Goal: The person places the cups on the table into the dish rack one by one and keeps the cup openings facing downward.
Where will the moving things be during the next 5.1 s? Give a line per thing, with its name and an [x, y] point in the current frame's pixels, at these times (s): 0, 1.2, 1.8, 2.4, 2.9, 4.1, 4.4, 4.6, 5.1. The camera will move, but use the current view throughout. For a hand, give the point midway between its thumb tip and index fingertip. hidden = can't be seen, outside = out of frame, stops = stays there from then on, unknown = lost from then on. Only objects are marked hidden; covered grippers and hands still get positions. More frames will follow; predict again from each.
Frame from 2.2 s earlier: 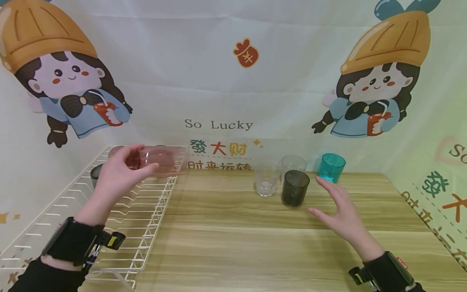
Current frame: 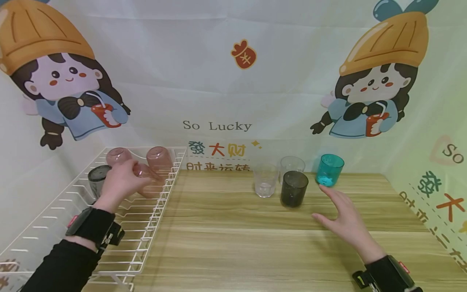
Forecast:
left hand: [147, 173] [155, 174] [153, 169] [149, 160] [147, 157] [158, 160] [165, 161] [168, 163] [180, 165]

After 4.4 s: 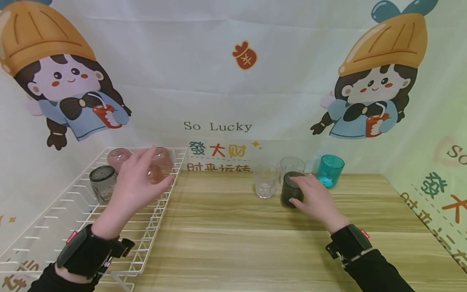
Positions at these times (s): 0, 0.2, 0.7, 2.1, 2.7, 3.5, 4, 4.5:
smooth dark gray cup: [293, 189] [293, 189] [294, 190] [291, 187] [283, 181] [277, 183] [273, 186] [271, 186]
left hand: [166, 162] [170, 163] [181, 165] [217, 176] [226, 181] [232, 191] [237, 188] [237, 186]

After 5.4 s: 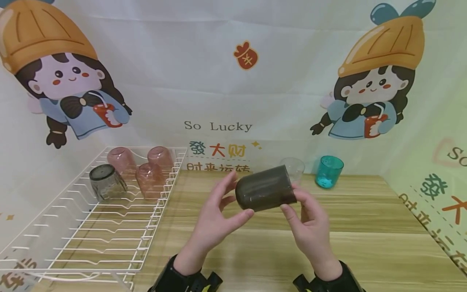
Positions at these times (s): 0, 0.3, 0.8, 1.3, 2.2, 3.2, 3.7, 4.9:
smooth dark gray cup: [266, 189] [262, 190] [261, 190] [260, 192] [256, 193] [239, 190] [224, 187] [182, 178]
left hand: [239, 187] [240, 187] [242, 187] [242, 188] [238, 188] [222, 187] [208, 185] [169, 174]
right hand: [274, 196] [270, 197] [270, 197] [268, 198] [275, 191] [289, 189] [297, 189] [310, 190]

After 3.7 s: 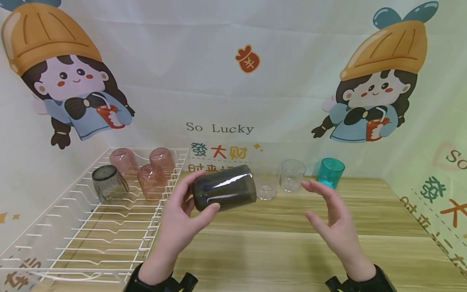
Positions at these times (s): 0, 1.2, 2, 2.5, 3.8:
smooth dark gray cup: [225, 189] [183, 179] [157, 178] [145, 182] [118, 201]
left hand: [209, 186] [171, 175] [149, 172] [140, 174] [116, 188]
right hand: [298, 192] [312, 193] [317, 193] [316, 195] [323, 197]

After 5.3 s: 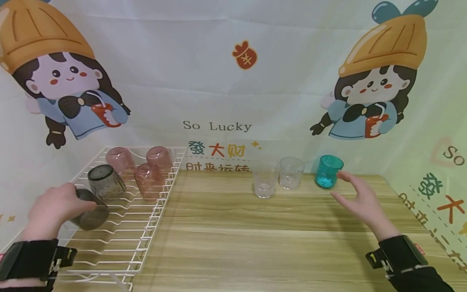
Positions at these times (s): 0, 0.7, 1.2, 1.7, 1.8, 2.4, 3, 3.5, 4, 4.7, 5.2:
left hand: [91, 201] [89, 202] [87, 198] [89, 190] [89, 190] [90, 182] [103, 178] [122, 179] [136, 178] [158, 186] [168, 192]
right hand: [321, 180] [319, 176] [318, 173] [319, 172] [319, 172] [320, 170] [320, 169] [318, 170] [319, 168] [313, 168] [312, 170]

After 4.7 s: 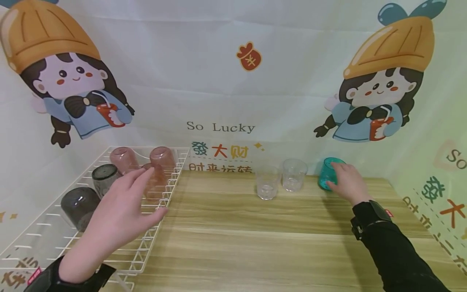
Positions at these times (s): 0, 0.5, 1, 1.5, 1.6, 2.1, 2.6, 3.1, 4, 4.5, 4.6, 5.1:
translucent teal cup: [331, 174] [331, 173] [333, 175] [338, 179] [338, 180] [337, 178] [327, 176] [315, 175] [295, 166] [287, 165] [285, 166] [277, 169]
left hand: [160, 186] [170, 192] [179, 191] [192, 191] [193, 191] [202, 189] [210, 188] [217, 185] [225, 179] [227, 178] [227, 178] [233, 177]
right hand: [317, 170] [316, 173] [321, 173] [326, 179] [327, 179] [327, 177] [320, 176] [309, 176] [296, 173] [293, 173] [292, 174] [286, 177]

